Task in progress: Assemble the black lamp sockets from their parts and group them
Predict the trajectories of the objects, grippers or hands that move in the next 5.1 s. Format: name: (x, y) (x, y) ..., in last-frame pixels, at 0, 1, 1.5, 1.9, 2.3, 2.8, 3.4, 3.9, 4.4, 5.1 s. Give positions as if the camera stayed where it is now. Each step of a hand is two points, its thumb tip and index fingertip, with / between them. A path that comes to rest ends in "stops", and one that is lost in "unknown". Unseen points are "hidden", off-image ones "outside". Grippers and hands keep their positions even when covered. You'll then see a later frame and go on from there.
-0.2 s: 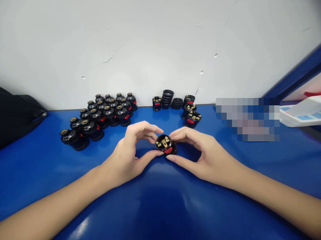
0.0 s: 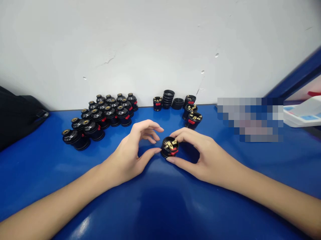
black domed socket cap: (169, 94) (170, 94) (154, 123) (152, 139) (155, 140) (157, 142) stops
left hand: (157, 149)/(159, 128) (167, 92)/(168, 97) (154, 127)/(154, 128) (155, 145)/(152, 146) (159, 150)/(160, 134) (160, 143)/(163, 138) (160, 150)/(162, 135) (159, 149)/(163, 132) (160, 151)/(161, 130) (162, 153)/(162, 133)
right hand: (170, 156)/(173, 150) (170, 157)/(172, 151) (170, 153)/(173, 148) (170, 152)/(167, 141) (175, 148)/(167, 138) (175, 150)/(172, 141) (172, 152)/(172, 136) (171, 156)/(172, 138) (171, 156)/(171, 138) (172, 153)/(171, 138)

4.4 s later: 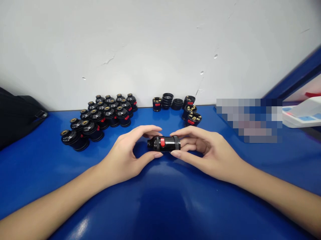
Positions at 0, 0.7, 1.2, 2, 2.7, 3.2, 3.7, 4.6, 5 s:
black lamp socket body with red switch: (169, 143) (169, 144) (169, 145) (169, 145) (153, 135) (142, 111) (142, 108) (142, 104) (142, 104)
black domed socket cap: (154, 143) (154, 144) (155, 143) (156, 141) (152, 127) (142, 103) (142, 102) (142, 97) (142, 97)
left hand: (160, 152)/(161, 131) (162, 154)/(162, 133) (163, 150)/(162, 139) (162, 150)/(162, 132) (156, 145)/(161, 139) (157, 147)/(151, 127) (158, 140)/(151, 121) (158, 138)/(150, 120) (154, 142)/(148, 124)
right hand: (171, 157)/(171, 139) (172, 154)/(171, 139) (171, 158)/(172, 139) (170, 155)/(167, 140) (172, 153)/(165, 143) (172, 153)/(165, 144) (172, 155)/(164, 146) (173, 155)/(164, 146) (173, 156)/(164, 143)

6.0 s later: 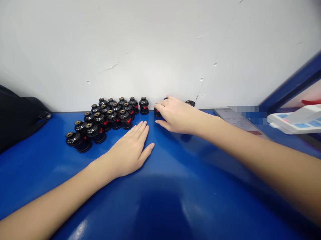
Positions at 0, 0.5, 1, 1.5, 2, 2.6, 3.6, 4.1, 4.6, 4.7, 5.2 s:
black lamp socket body with red switch: (157, 111) (162, 131) (164, 138) (164, 138) (164, 138) (164, 138) (159, 141) (157, 139) (158, 138) (159, 140) (164, 144)
black threaded socket ring: (178, 106) (178, 106) (177, 106) (177, 106) (177, 119) (178, 145) (178, 144) (175, 140) (178, 140) (177, 137) (177, 145)
left hand: (154, 145)/(149, 126) (153, 145)/(149, 127) (153, 145)/(149, 127) (153, 145)/(149, 127) (153, 145)/(149, 127) (153, 145)/(149, 127) (158, 147)/(167, 131) (158, 145)/(160, 134) (161, 143)/(159, 133) (162, 144)/(159, 135) (166, 145)/(167, 138)
right hand: (157, 120)/(157, 114) (165, 146)/(160, 132) (178, 117)/(170, 117) (176, 108)/(178, 115) unknown

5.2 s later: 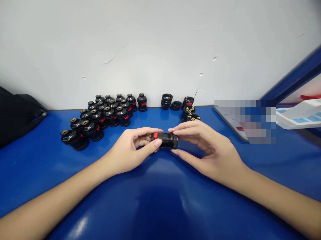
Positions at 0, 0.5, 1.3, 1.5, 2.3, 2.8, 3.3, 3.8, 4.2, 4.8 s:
left hand: (165, 141)/(165, 134) (168, 132)/(163, 136) (165, 150)/(163, 132) (166, 150)/(169, 135) (162, 149)/(168, 133) (162, 141)/(169, 133) (164, 147)/(165, 129) (162, 150)/(166, 131) (161, 143)/(164, 130) (163, 145)/(162, 126)
right hand: (176, 151)/(174, 136) (181, 148)/(174, 145) (174, 150)/(174, 135) stops

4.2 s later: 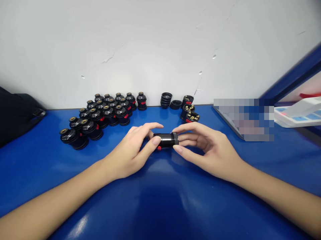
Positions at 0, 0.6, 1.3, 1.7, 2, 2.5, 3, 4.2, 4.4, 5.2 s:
left hand: (161, 142)/(164, 128) (163, 144)/(161, 125) (163, 148)/(163, 125) (166, 153)/(162, 125) (161, 146)/(163, 126) (159, 140)/(162, 128) (165, 152)/(163, 125) (161, 144)/(162, 127) (164, 152)/(162, 124) (162, 146)/(163, 127)

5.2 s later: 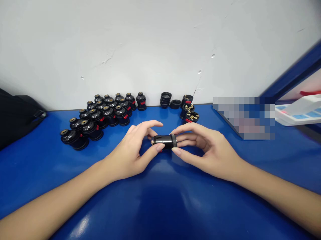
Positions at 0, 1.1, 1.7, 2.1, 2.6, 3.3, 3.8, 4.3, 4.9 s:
left hand: (161, 146)/(163, 126) (163, 148)/(162, 124) (163, 147)/(163, 126) (161, 146)/(163, 128) (162, 147)/(163, 125) (161, 147)/(163, 126) (166, 151)/(166, 138) (166, 150)/(170, 139) (159, 147)/(169, 133)
right hand: (172, 152)/(173, 136) (172, 151)/(173, 136) (172, 152)/(173, 136) (173, 152)/(173, 136) (173, 153)/(173, 137) (174, 152)/(174, 136) (173, 154)/(175, 137) (174, 154)/(177, 142) (174, 154)/(175, 140)

